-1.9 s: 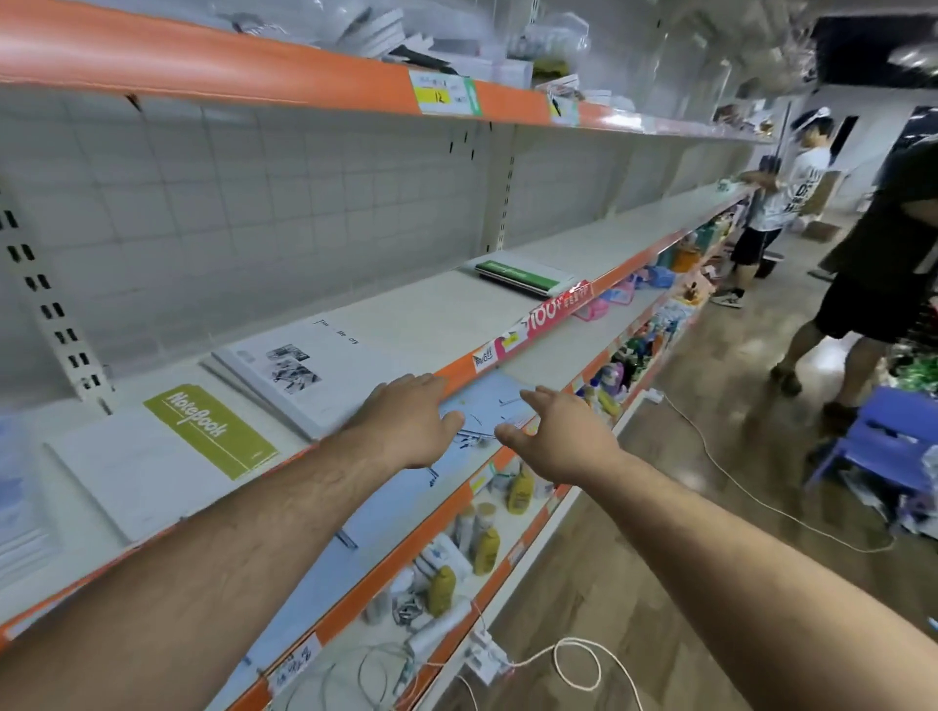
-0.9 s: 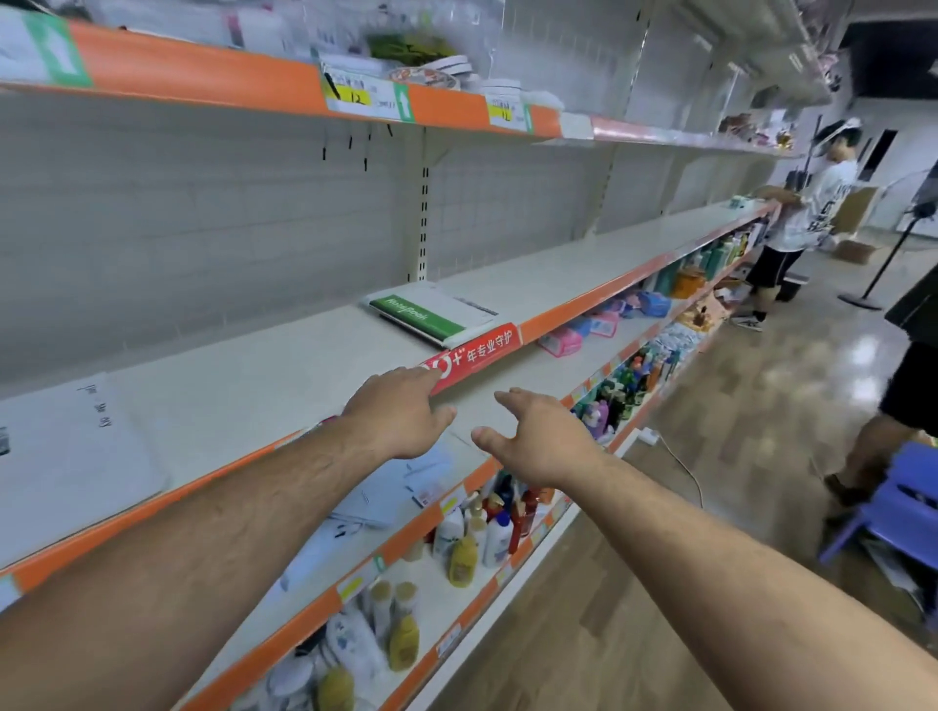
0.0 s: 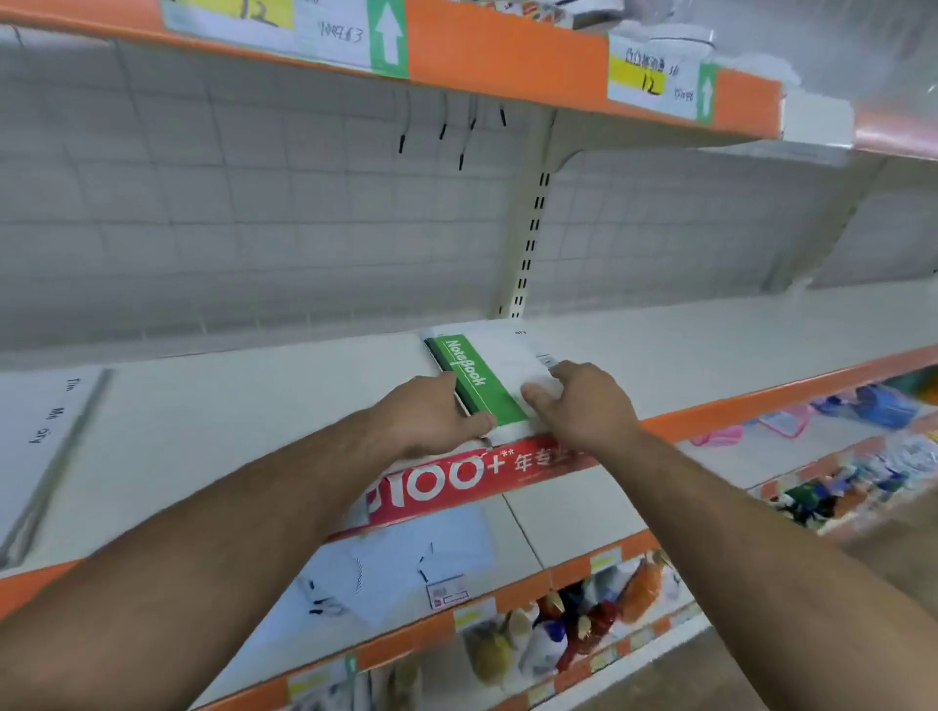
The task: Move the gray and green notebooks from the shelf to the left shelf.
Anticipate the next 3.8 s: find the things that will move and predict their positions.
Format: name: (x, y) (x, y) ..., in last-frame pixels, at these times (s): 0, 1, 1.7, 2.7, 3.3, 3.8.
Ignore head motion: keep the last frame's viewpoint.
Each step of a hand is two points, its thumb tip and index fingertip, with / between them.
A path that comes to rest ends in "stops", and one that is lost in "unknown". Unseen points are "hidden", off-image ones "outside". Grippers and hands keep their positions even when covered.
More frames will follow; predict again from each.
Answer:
green and white notebook: (495, 371) (513, 355) (534, 357) (526, 352) (449, 378) (265, 488)
gray and white notebook: hidden (489, 378) (489, 377) (435, 375) (333, 408) (46, 654)
left hand: (496, 416)/(463, 391) (502, 393)/(465, 413) (458, 387)/(447, 406) (384, 400)/(399, 390) (281, 456)/(290, 440) outside
right hand: (524, 383)/(552, 380) (547, 362)/(559, 375) (584, 363)/(583, 366) (582, 373)/(577, 373) (511, 407)/(503, 399) (360, 514)/(346, 505)

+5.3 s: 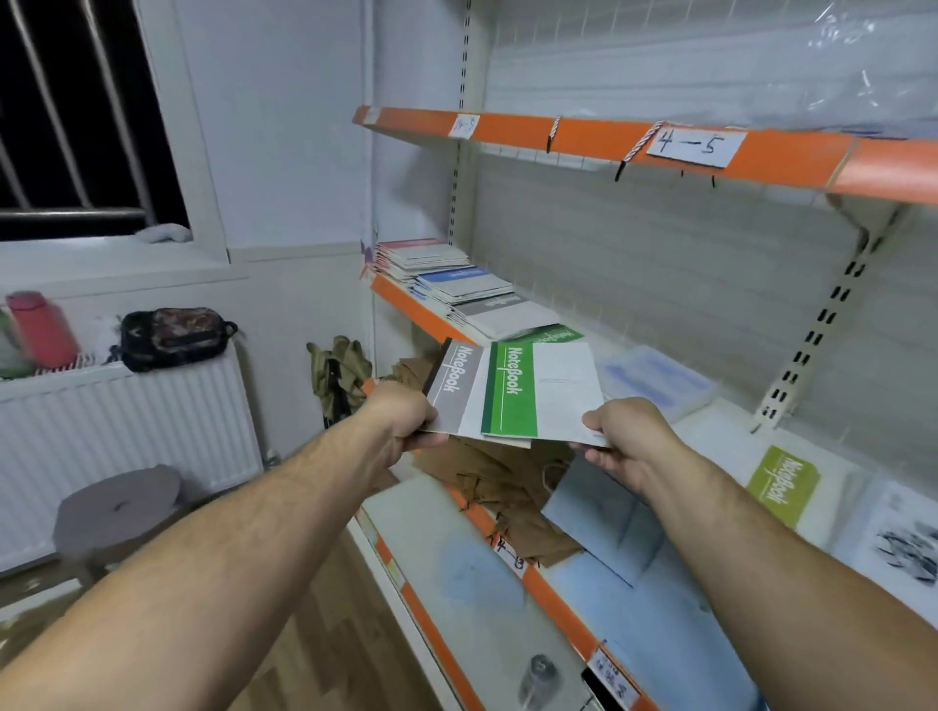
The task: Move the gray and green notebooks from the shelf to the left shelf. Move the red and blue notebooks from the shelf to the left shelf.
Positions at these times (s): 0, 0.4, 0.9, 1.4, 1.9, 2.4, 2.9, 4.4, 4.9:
green and white notebook: (542, 390) (519, 348) (521, 320) (541, 310) (550, 315) (557, 328) (556, 351) stops
gray and white notebook: (463, 388) (455, 350) (483, 322) (509, 330) (522, 340) (533, 343) (542, 351) (534, 338) (534, 338)
left hand: (431, 415)/(434, 409) (426, 354)/(431, 349) (437, 309)/(438, 302) (460, 296)/(458, 293) (472, 300)/(468, 294) (486, 289)/(490, 289) (501, 297)/(511, 292) (535, 348)/(572, 337) (607, 478)/(672, 460)
right hand: (590, 424)/(584, 420) (552, 364)/(545, 361) (530, 330)/(525, 328) (545, 315)/(540, 313) (549, 318)/(544, 315) (546, 334)/(545, 330) (551, 347)/(549, 346) (518, 360)/(573, 358) (575, 492)/(675, 513)

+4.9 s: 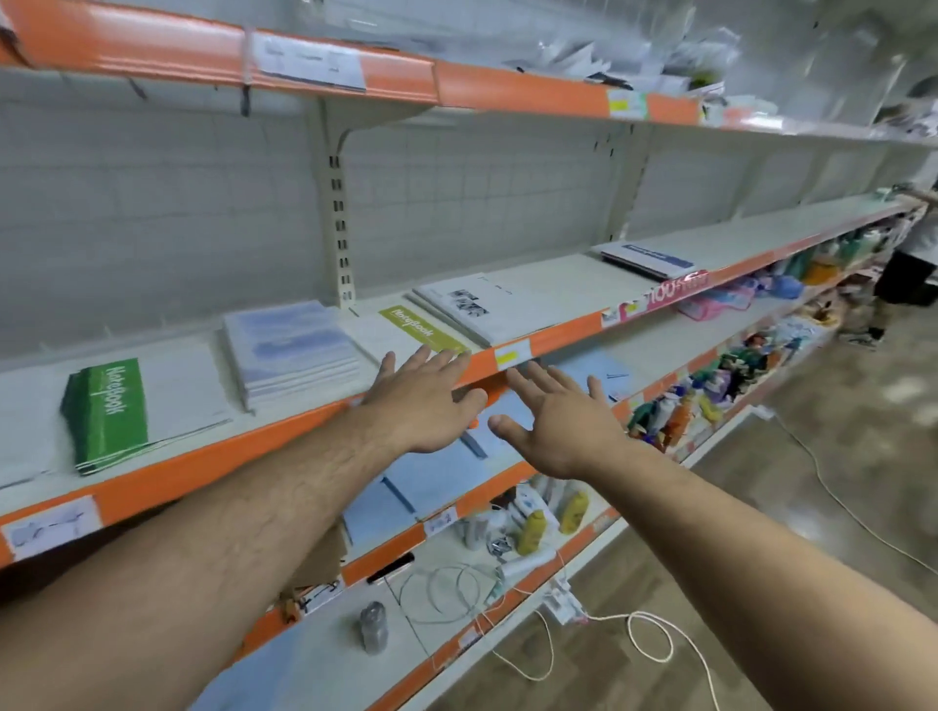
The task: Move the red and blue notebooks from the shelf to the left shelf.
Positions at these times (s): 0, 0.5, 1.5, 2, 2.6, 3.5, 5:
left hand: (483, 385)/(468, 343) (658, 363)/(636, 329) (726, 290)/(710, 273) (720, 272)/(694, 262) (677, 256)/(644, 250) (653, 259)/(644, 269) (650, 260)/(644, 268)
right hand: (489, 413)/(511, 362) (671, 381)/(678, 345) (739, 301)/(741, 286) (729, 283)/(717, 269) (685, 255)/(677, 255) (667, 248)/(669, 248) (671, 259)/(668, 253)

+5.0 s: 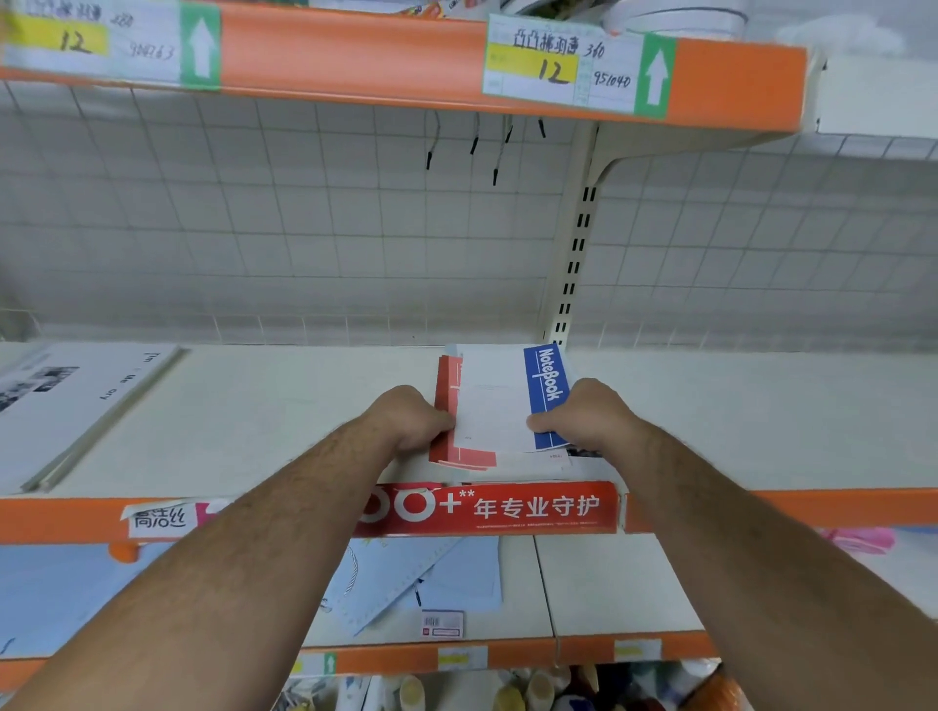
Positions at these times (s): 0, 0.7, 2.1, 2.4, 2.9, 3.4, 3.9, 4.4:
blue and white notebook: (510, 397) (515, 406) (523, 416) (519, 420) (497, 406) (335, 517) outside outside
red and white notebooks: (454, 413) (457, 419) (452, 410) (442, 407) (405, 396) (150, 581) outside outside
left hand: (455, 412)/(436, 423) (455, 421)/(441, 430) (432, 438)/(435, 438) (427, 439)/(433, 432) (378, 442)/(384, 429) (114, 660)/(131, 643) outside outside
right hand: (525, 423)/(558, 404) (531, 430)/(567, 407) (566, 431)/(577, 441) (556, 441)/(567, 451) (549, 454)/(542, 452) (406, 575)/(395, 573) (43, 652)/(43, 638) outside

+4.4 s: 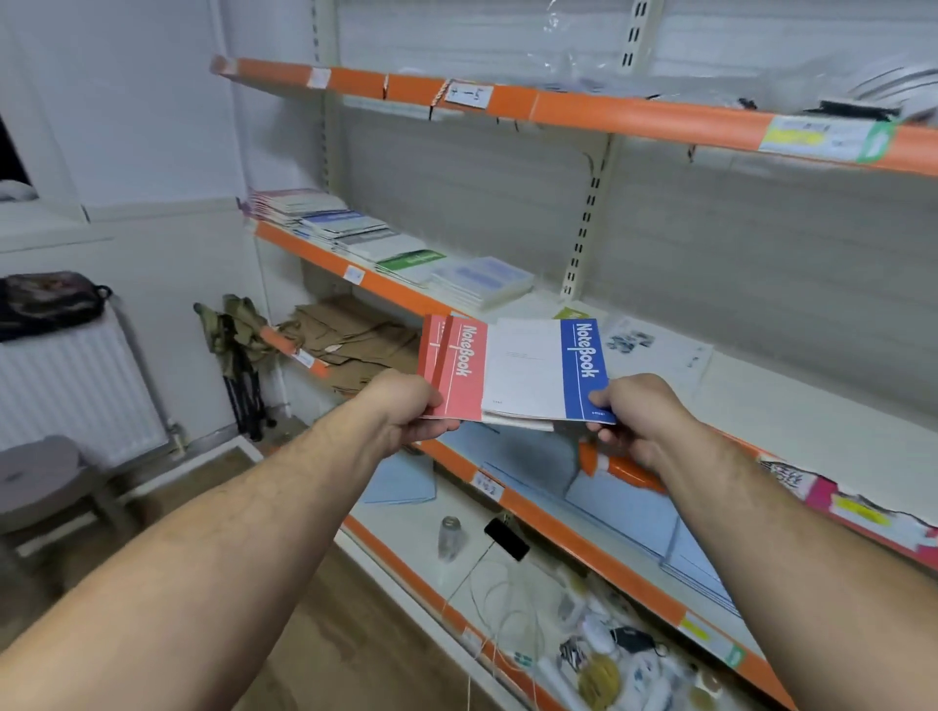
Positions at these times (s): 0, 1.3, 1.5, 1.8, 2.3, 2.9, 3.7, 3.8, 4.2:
blue and white notebook: (545, 369) (349, 269) (336, 261) (327, 258) (336, 233) (362, 224) (378, 233) stops
red and white notebooks: (460, 368) (247, 232) (223, 218) (205, 203) (230, 179) (250, 163) stops
left hand: (433, 404)/(440, 399) (240, 263)/(244, 262) (220, 250)/(224, 249) (206, 235)/(209, 233) (231, 205)/(233, 205) (261, 186)/(263, 188) (274, 184)/(266, 188) (274, 185)/(266, 188) (278, 182)/(272, 173)
right hand: (595, 401)/(585, 401) (346, 253)/(342, 253) (319, 242)/(315, 242) (300, 235)/(296, 236) (310, 209)/(307, 210) (320, 198)/(317, 195) (314, 197)/(321, 200) (314, 198)/(323, 200) (320, 202)/(328, 206)

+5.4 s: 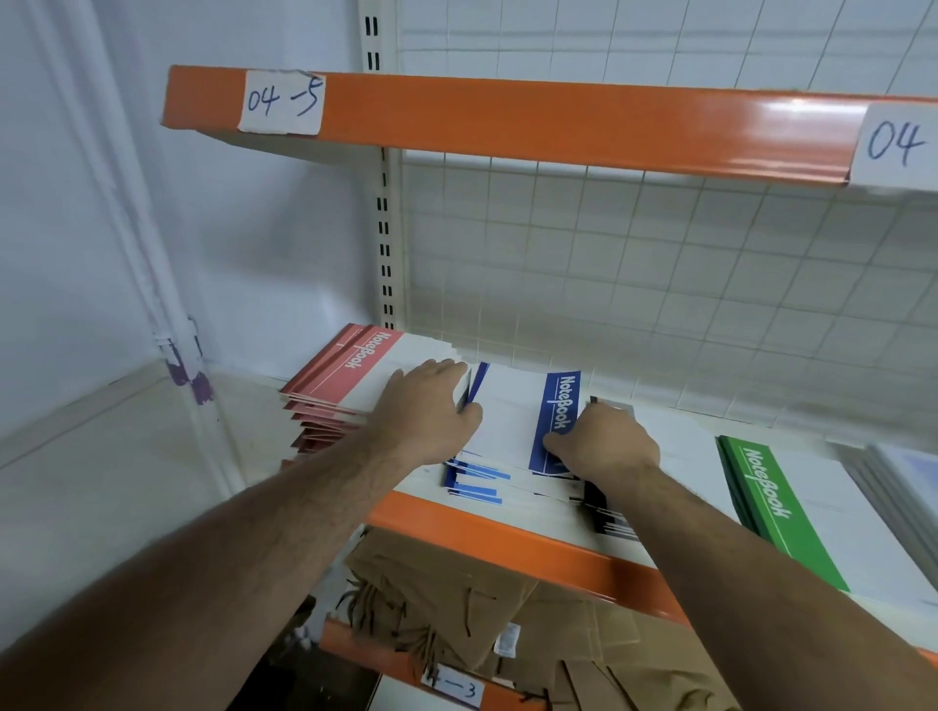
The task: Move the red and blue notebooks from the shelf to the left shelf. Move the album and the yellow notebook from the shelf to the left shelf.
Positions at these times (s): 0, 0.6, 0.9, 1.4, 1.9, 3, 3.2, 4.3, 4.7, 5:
left hand: (475, 398)/(462, 358) (613, 449)/(617, 398) (757, 584)/(771, 520) outside unknown
right hand: (551, 437)/(580, 431) (639, 482)/(690, 451) (785, 640)/(885, 613) outside unknown

